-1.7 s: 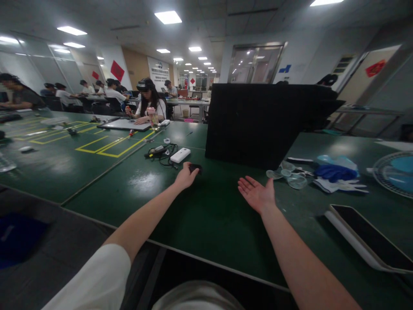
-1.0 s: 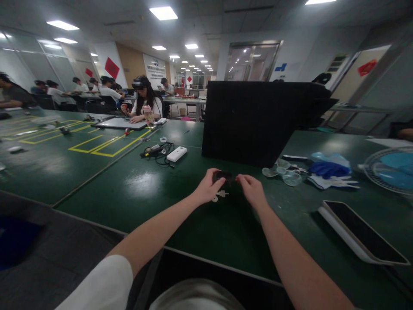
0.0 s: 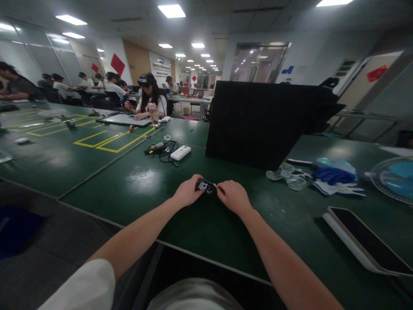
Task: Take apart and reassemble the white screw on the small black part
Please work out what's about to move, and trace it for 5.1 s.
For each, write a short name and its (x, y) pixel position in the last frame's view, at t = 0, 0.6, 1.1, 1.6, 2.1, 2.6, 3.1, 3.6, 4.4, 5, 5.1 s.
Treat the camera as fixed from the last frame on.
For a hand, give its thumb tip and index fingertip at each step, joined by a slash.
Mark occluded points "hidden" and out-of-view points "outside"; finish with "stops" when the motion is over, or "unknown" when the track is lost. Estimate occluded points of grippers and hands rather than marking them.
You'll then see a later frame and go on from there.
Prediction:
small black plastic housing: (205, 186) (207, 187) (208, 188) (205, 185) (207, 190) (207, 189) (205, 188) (205, 188) (183, 177) (156, 172) (151, 169)
white plastic screw: hidden hidden (224, 186) (233, 190) (218, 188) (216, 190) (213, 189) (213, 189) (191, 179) (163, 173) (163, 173)
small white round gear: (215, 185) (209, 188) (209, 188) (205, 185) (209, 191) (209, 190) (208, 189) (207, 190) (180, 184) (162, 180) (160, 180)
left hand: (203, 190)/(203, 179) (208, 194)/(208, 182) (208, 192)/(206, 182) (204, 189)/(202, 179) (209, 195)/(207, 185) (209, 194)/(207, 184) (208, 193)/(206, 183) (208, 193)/(205, 183) (185, 182)/(184, 171) (155, 175)/(161, 167) (153, 173)/(155, 164)
right hand: (218, 189)/(217, 190) (213, 191)/(214, 195) (228, 187)/(228, 183) (234, 190)/(233, 189) (221, 187)/(219, 187) (226, 182)/(224, 182) (271, 178)/(249, 175) (271, 178)/(249, 175) (269, 177)/(247, 175) stops

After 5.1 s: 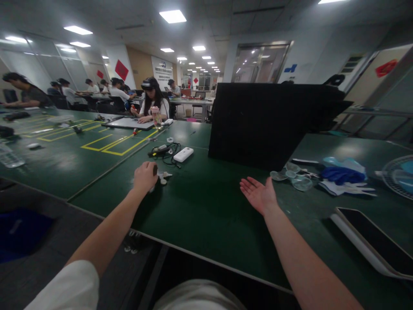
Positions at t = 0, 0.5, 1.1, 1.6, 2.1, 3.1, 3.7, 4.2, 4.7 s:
small black plastic housing: (155, 171) (179, 166) (239, 190) (204, 177) (205, 186) (213, 192) stops
white plastic screw: (166, 175) hidden hidden hidden hidden (227, 191) (226, 189) (222, 193) (220, 191)
small white round gear: (163, 182) hidden hidden (218, 201) (220, 194) (215, 193) stops
left hand: (157, 175)/(159, 166) (182, 167)/(176, 163) (242, 193)/(235, 184) (206, 181)/(202, 172) (204, 190)/(203, 179) (213, 197)/(213, 185) stops
right hand: (271, 178)/(251, 177) (271, 178)/(252, 177) (280, 181)/(254, 177) (218, 203)/(218, 199) (220, 198)/(217, 195) (228, 185)/(226, 182) (229, 193)/(226, 190) (223, 196)/(221, 195) (272, 175)/(250, 176)

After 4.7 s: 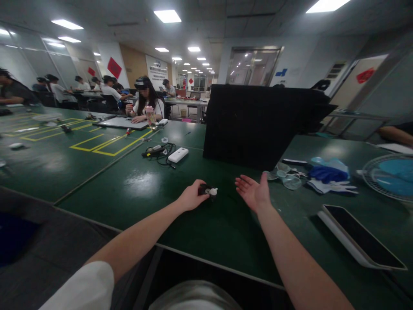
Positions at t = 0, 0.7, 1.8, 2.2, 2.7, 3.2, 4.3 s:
small black plastic housing: (205, 190) (204, 190) (158, 177) (146, 172) (148, 171) (178, 168) (222, 176)
white plastic screw: (214, 191) (213, 192) (163, 177) (172, 171) (172, 171) (172, 171) hidden
small white round gear: (208, 191) (207, 192) (168, 187) (153, 185) (153, 185) hidden hidden
left hand: (207, 195)/(206, 185) (207, 195)/(205, 185) (155, 181)/(162, 170) (150, 170)/(142, 164) (152, 169)/(143, 164) (184, 169)/(177, 164) (225, 174)/(219, 169)
right hand: (264, 174)/(242, 176) (268, 178)/(246, 176) (267, 178)/(247, 176) (267, 178)/(247, 176) (267, 178)/(247, 176) (266, 178)/(247, 176) (231, 185)/(231, 184)

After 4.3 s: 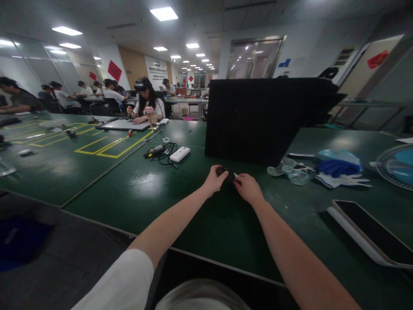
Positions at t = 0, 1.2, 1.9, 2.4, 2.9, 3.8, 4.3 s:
small black plastic housing: (225, 174) (204, 185) stops
white plastic screw: hidden hidden hidden (229, 193) (215, 189) (213, 187) (213, 186)
small white round gear: hidden (218, 185) (208, 189) stops
left hand: (227, 172)/(222, 167) (206, 192)/(206, 178) (211, 196)/(211, 182) (204, 190)/(204, 178) (207, 193)/(207, 181) stops
right hand: (235, 182)/(234, 181) (221, 187)/(216, 184) (216, 186)/(215, 182) (230, 195)/(229, 192) (218, 187)/(217, 189) (273, 175)/(248, 172) (271, 174)/(247, 172)

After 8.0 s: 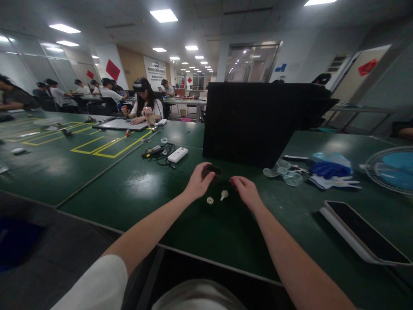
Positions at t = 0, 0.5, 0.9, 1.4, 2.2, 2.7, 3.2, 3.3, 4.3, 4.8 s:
small black plastic housing: (211, 171) (195, 181) (201, 187) (203, 190) (202, 189) (203, 190) (202, 189) (201, 188) (200, 188) (197, 187)
white plastic screw: (224, 195) (224, 195) (224, 195) (224, 195) (233, 197) (210, 192) (210, 191) (209, 191) (209, 190) (206, 189)
small white round gear: (210, 200) (209, 195) (205, 190) (204, 192) (203, 190) (205, 191) (204, 190) (204, 190) (203, 190) (199, 188)
left hand: (212, 174)/(210, 166) (195, 186)/(195, 174) (202, 193)/(202, 181) (206, 198)/(207, 184) (203, 194)/(203, 182) (206, 196)/(205, 184) (206, 195)/(205, 183) (205, 194)/(204, 183) (204, 194)/(203, 183) (200, 192)/(198, 182)
right hand: (236, 179)/(230, 180) (211, 197)/(208, 196) (210, 191)/(206, 189) (209, 191)/(207, 188) (235, 198)/(233, 197) (215, 192)/(215, 190) (235, 176)/(227, 179) (254, 172)/(235, 176) (261, 175)/(240, 175) (260, 175)/(240, 175)

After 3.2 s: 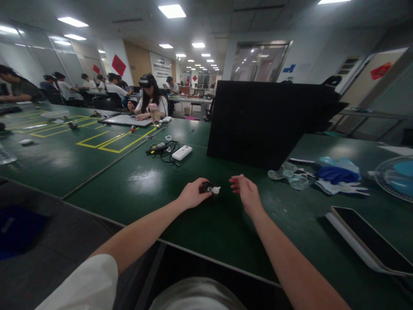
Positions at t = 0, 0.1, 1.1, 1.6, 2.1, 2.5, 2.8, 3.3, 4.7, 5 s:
small black plastic housing: (206, 188) (205, 187) (204, 187) (201, 186) (169, 177) (165, 175) (171, 164) (184, 168) (201, 179) (205, 184)
white plastic screw: (216, 190) (215, 190) (214, 189) (210, 188) (175, 178) (175, 175) (175, 175) hidden hidden hidden
small white round gear: (209, 189) (208, 189) (207, 189) (204, 186) (191, 184) (181, 183) (181, 183) (181, 183) (227, 198) (222, 187)
left hand: (210, 194)/(209, 182) (209, 193)/(208, 182) (208, 193)/(207, 182) (204, 191)/(203, 180) (168, 181)/(175, 171) (164, 178)/(168, 168) (173, 163)/(168, 158) (188, 167)/(183, 162) (204, 184)/(203, 173) (204, 188)/(206, 175)
right hand: (241, 176)/(232, 179) (260, 174)/(240, 176) (266, 177)/(245, 176) (266, 177)/(245, 176) (265, 177)/(245, 176) (264, 176)/(245, 176) (264, 176)/(245, 176) (264, 176)/(245, 176) (224, 198)/(220, 195) (224, 193)/(220, 188)

